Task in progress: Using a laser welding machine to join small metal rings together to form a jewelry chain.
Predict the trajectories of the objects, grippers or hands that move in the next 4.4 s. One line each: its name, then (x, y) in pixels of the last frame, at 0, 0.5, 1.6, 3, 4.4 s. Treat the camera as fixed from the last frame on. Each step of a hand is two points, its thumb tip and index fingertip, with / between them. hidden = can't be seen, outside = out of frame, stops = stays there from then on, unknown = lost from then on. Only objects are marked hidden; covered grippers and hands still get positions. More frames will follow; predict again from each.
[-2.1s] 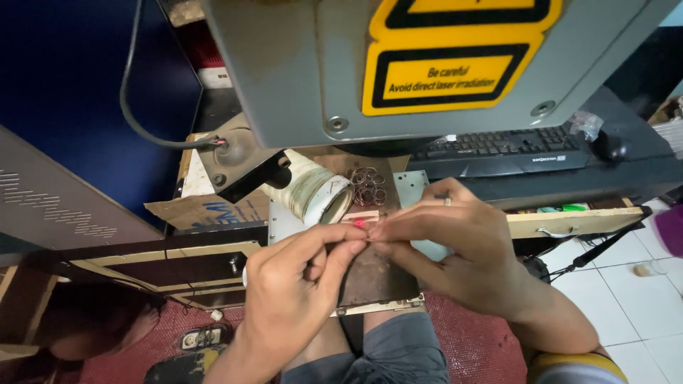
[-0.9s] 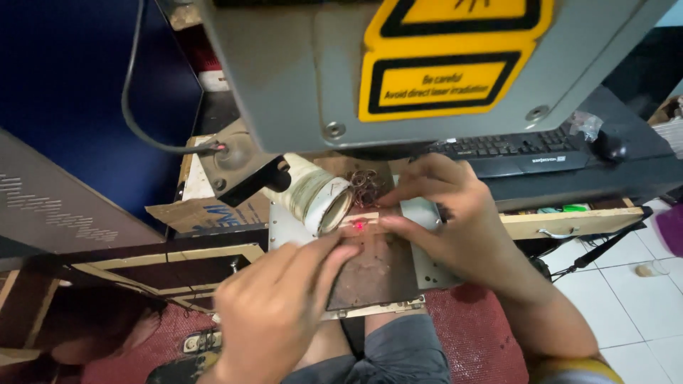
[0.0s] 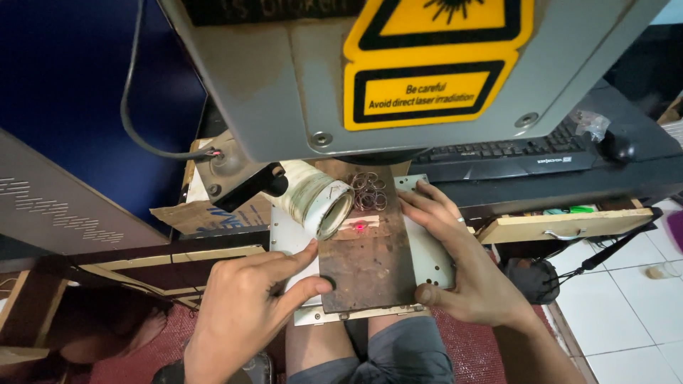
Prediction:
left hand: (329, 288)/(318, 247) (327, 285)/(318, 245) (163, 267)/(153, 258) (185, 307)/(154, 280) (299, 298)/(306, 256)
right hand: (418, 296)/(396, 204) (418, 296)/(395, 203) (436, 194)/(474, 152) (364, 222)/(374, 212) (348, 280)/(336, 293)

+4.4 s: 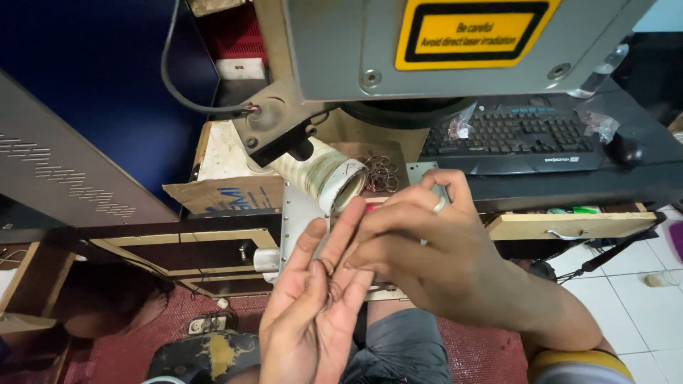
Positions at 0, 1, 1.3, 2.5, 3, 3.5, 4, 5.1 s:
small metal ring: (344, 267) (366, 205) (367, 203) (373, 207) stops
left hand: (321, 263)/(328, 224) (356, 196)/(342, 239) (343, 190)/(347, 233) (344, 239)/(329, 235) (346, 264)/(325, 222) (349, 268)/(328, 222) (312, 247)/(323, 221) (217, 256)/(201, 253)
right hand: (369, 248)/(355, 261) (371, 201)/(383, 202) (373, 201)/(370, 197) (419, 229)/(425, 171) (427, 278)/(413, 188) (429, 278)/(412, 187) (463, 228)/(441, 160) (479, 171)/(520, 146)

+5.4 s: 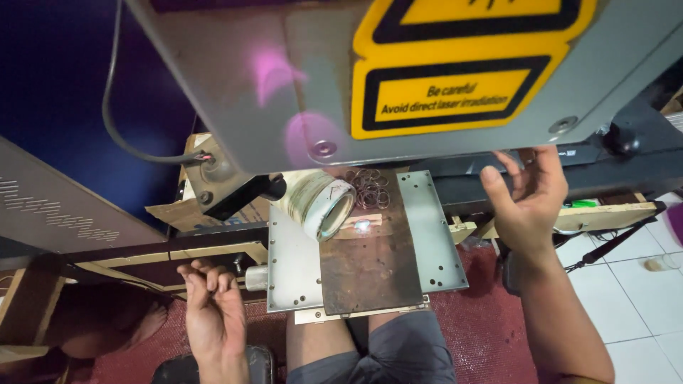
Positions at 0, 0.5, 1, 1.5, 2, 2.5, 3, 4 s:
small metal ring: hidden hidden hidden hidden (340, 305) (367, 264) (373, 249) (359, 221)
handful of small metal rings: hidden hidden (213, 330) (289, 346) (329, 340) hidden hidden hidden
left hand: (196, 272)/(183, 270) (198, 288)/(177, 269) (181, 317)/(181, 288) (219, 314)/(289, 263) (265, 305)/(329, 257) (276, 314)/(290, 294) (365, 266)/(359, 251) (342, 224)/(335, 228)
right hand: (491, 168)/(509, 142) (363, 237)/(366, 230) (370, 180)/(377, 146) (382, 188)/(390, 167) (338, 305)/(330, 302) (367, 270)/(380, 268) (380, 253)/(386, 246) (368, 221)/(371, 214)

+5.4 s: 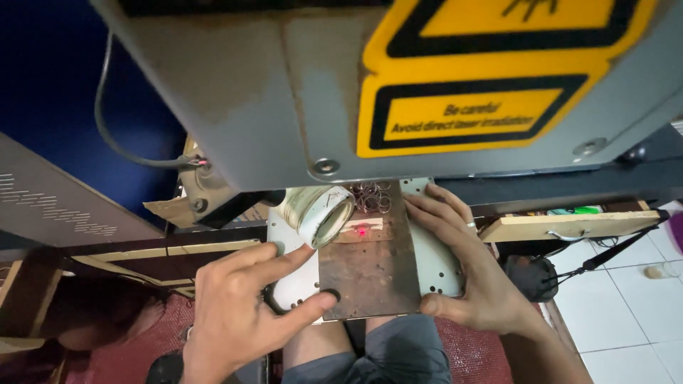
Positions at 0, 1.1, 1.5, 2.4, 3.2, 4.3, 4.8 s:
small metal ring: hidden hidden hidden hidden hidden (175, 284) (281, 305)
left hand: (333, 295)/(308, 252) (185, 251)/(188, 240) (196, 281)/(177, 272) (192, 280)/(192, 287) (195, 281)/(187, 281) (174, 290)/(183, 272) (285, 299)/(269, 260)
right hand: (424, 312)/(403, 208) (456, 179)/(476, 165) (448, 190)/(483, 160) (449, 188)/(482, 158) (459, 176)/(486, 153) (366, 184)/(365, 164) (375, 242)/(371, 221)

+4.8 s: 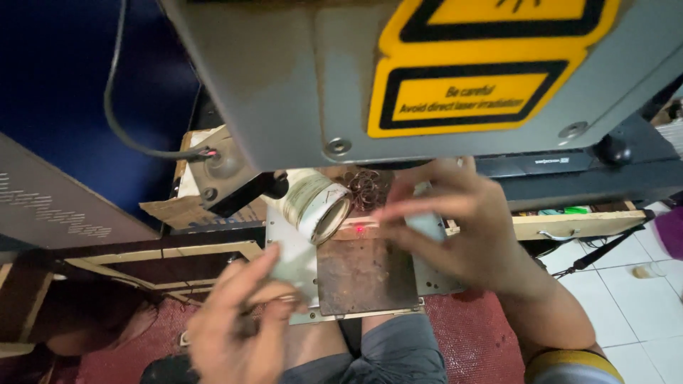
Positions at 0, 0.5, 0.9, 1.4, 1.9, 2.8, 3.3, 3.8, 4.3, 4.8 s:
small metal ring: (286, 299) (363, 280) (365, 261) (361, 249) (359, 243) (361, 227) stops
left hand: (290, 293)/(274, 255) (356, 282)/(367, 252) (357, 260)/(356, 254) (354, 251)/(349, 252) (347, 246)/(349, 242) (322, 198)/(335, 202) (334, 304)/(309, 238) (332, 308)/(310, 242) (333, 309)/(310, 236) (275, 274)/(285, 219)
right hand: (378, 237)/(374, 216) (369, 284)/(373, 277) (371, 264)/(376, 258) (366, 243)/(372, 240) (367, 247)/(367, 243) (371, 222)/(380, 217) (424, 306)/(403, 203) (422, 301)/(403, 202) (421, 302)/(403, 203) (469, 196)/(438, 166)

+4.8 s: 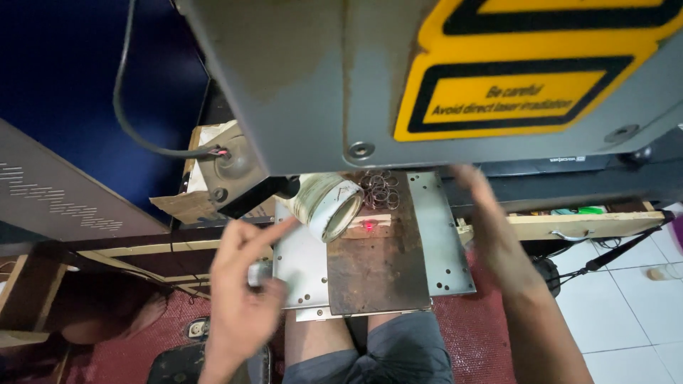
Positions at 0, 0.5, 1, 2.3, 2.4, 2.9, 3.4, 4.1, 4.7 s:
small metal ring: hidden hidden hidden hidden (339, 263) (358, 255) (370, 262) (367, 253) (365, 234)
left hand: (280, 273)/(291, 218) (205, 273)/(189, 247) (196, 264)/(185, 257) (338, 270)/(328, 263) (344, 267)/(339, 252) (359, 259)/(354, 255) (371, 267)/(363, 260) (362, 262)/(359, 261) (356, 236)/(338, 236)
right hand: (479, 196)/(447, 164) (448, 189)/(474, 170) (458, 181)/(488, 165) (379, 215)/(379, 203) (385, 194)/(386, 193) (386, 185)/(387, 177) (376, 262)/(385, 260) (406, 264)/(380, 263) (375, 233)/(381, 231)

